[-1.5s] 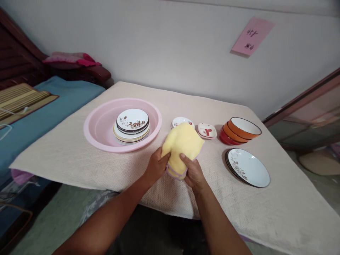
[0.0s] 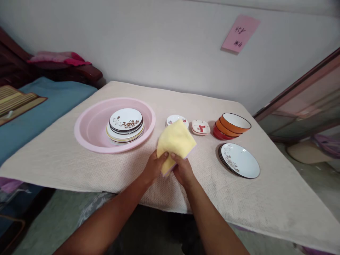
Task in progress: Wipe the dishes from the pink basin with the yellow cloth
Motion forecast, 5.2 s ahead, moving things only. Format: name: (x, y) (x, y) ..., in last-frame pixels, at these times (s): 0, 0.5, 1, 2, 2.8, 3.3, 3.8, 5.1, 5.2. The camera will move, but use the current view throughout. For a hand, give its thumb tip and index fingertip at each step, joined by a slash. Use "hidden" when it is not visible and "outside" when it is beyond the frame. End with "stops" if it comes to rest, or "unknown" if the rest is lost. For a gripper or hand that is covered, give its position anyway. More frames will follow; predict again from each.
yellow cloth with purple trim: (175, 144) (180, 147) (185, 147) (195, 155) (189, 156) (187, 156) (186, 156) (231, 158) (234, 153)
white plate with brown flowers and dark rim: (126, 118) (126, 118) (126, 118) (126, 118) (126, 119) (120, 118) (88, 106) (176, 163) (178, 160)
left hand: (169, 152)/(170, 148) (172, 155)/(172, 149) (177, 161)/(177, 160) (133, 131)/(132, 124) (120, 123)/(112, 124) (111, 119)/(109, 119) (78, 104)/(73, 103) (165, 156)/(168, 153) (167, 155)/(169, 152)
right hand: (172, 154)/(173, 145) (182, 148)/(181, 140) (187, 147)/(188, 141) (199, 148)/(200, 143) (192, 151)/(192, 147) (189, 151)/(189, 146) (188, 151)/(188, 147) (236, 153)/(237, 147) (233, 152)/(234, 146)

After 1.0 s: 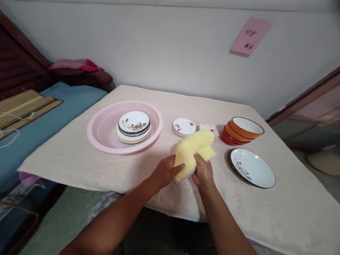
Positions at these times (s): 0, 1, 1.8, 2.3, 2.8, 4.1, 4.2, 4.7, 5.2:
yellow cloth with purple trim: (192, 151) (203, 160) (197, 160) (194, 160) (193, 160) (242, 164) (245, 159) (183, 155) (202, 159)
white plate with brown flowers and dark rim: (134, 122) (134, 122) (135, 121) (128, 121) (100, 109) (184, 168) (186, 165) (186, 168) (186, 160)
left hand: (184, 165)/(184, 164) (142, 133)/(140, 126) (128, 125)/(120, 126) (120, 121)/(118, 121) (92, 107)/(88, 106) (173, 159)/(175, 156) (174, 158)/(176, 155) (179, 163)/(181, 163) (176, 158)/(177, 148)
right hand: (194, 151)/(195, 145) (207, 152)/(208, 147) (200, 155)/(199, 151) (197, 155)/(196, 150) (195, 155)/(195, 150) (247, 160)/(248, 153) (244, 158)/(246, 152) (182, 159)/(181, 153) (201, 155)/(202, 154)

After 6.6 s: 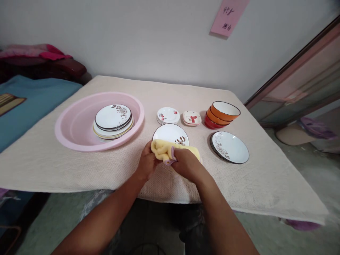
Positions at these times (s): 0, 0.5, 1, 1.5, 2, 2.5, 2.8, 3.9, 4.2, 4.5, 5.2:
yellow cloth with purple trim: (170, 151) (165, 149) (182, 143) (166, 142) (187, 143) (184, 139) (172, 141) (167, 158) (169, 157) (180, 147) (174, 144)
white plate with brown flowers and dark rim: (171, 141) (163, 139) (169, 144) (176, 144) (160, 138) (170, 147) (172, 146) (169, 143) (167, 142) (165, 144) (165, 148)
left hand: (163, 152)/(161, 141) (156, 150)/(156, 140) (161, 156)/(161, 140) (164, 156)/(165, 147) (151, 147)/(149, 135) (163, 153)/(162, 141) (168, 156)/(166, 142) (154, 141)/(164, 144) (154, 142)/(161, 143) (155, 143)/(160, 142) (160, 150)/(164, 149)
right hand: (170, 160)/(169, 159) (168, 159)/(168, 156) (181, 140)/(182, 138) (165, 152)/(162, 138) (189, 140)/(190, 137) (182, 140)/(183, 136) (169, 146)/(168, 135) (167, 167)/(162, 164) (172, 164)/(167, 162) (181, 150)/(179, 148) (173, 147)/(171, 138)

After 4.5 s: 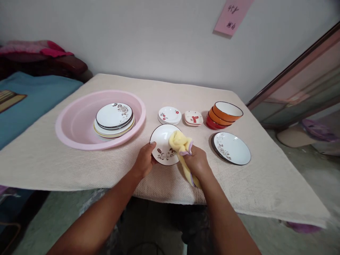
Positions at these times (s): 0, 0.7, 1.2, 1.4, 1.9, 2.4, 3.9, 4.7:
yellow cloth with purple trim: (182, 147) (176, 144) (184, 143) (178, 143) (176, 148) (206, 140) (182, 151) (185, 151)
white plate with brown flowers and dark rim: (167, 145) (167, 148) (169, 146) (170, 147) (162, 140) (164, 141) (172, 139) (169, 145)
left hand: (157, 143)/(161, 142) (161, 150)/(165, 149) (162, 150)/(165, 147) (167, 156)/(169, 150) (157, 152)/(158, 141) (157, 145)/(158, 140) (157, 144)/(156, 137) (159, 149)/(159, 149)
right hand: (182, 150)/(180, 148) (174, 148)/(173, 138) (180, 143)/(181, 136) (172, 145)/(172, 136) (177, 156)/(175, 154) (206, 139)/(210, 132) (183, 144)/(186, 135) (184, 146)/(185, 137)

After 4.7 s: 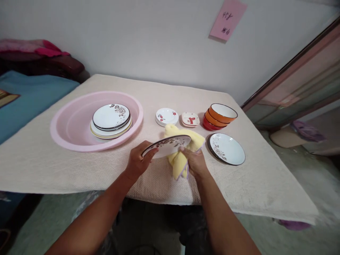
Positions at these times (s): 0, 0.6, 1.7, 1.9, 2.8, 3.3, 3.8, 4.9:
yellow cloth with purple trim: (182, 152) (173, 161) (177, 157) (174, 146) (165, 141) (160, 149) (169, 147) (174, 141)
white plate with brown flowers and dark rim: (166, 147) (169, 137) (171, 136) (156, 151) (162, 155) (156, 145) (158, 149) (161, 146)
left hand: (156, 150)/(156, 150) (154, 144)/(154, 140) (148, 137)/(156, 140) (143, 137)/(155, 141) (157, 155)/(162, 142) (146, 146)/(153, 138) (151, 151)/(156, 137) (145, 139)/(155, 137)
right hand: (180, 147)/(182, 138) (175, 147)/(178, 138) (178, 146)/(183, 138) (172, 155)/(174, 144) (161, 153)/(159, 139) (161, 161)/(153, 155) (168, 155)/(165, 147) (175, 150)/(175, 140)

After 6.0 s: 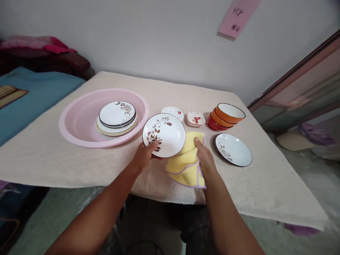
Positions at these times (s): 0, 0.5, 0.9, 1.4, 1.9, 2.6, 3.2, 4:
yellow cloth with purple trim: (188, 161) (175, 136) (177, 137) (178, 145) (186, 146) (183, 148) (187, 148) (188, 148)
white plate with brown flowers and dark rim: (164, 135) (162, 134) (163, 133) (167, 134) (167, 148) (170, 136) (176, 138) (171, 145)
left hand: (160, 141)/(161, 139) (161, 141)/(162, 139) (162, 143)/(164, 140) (163, 145)/(165, 140) (161, 153)/(163, 156) (165, 149)/(166, 147) (169, 149)/(169, 147) (162, 151)/(164, 151)
right hand: (195, 138)/(189, 139) (182, 146)/(181, 137) (174, 145)/(187, 132) (175, 144)/(175, 137) (181, 148)/(180, 143) (184, 142)/(181, 138) (191, 142)/(188, 138) (189, 145)/(186, 141)

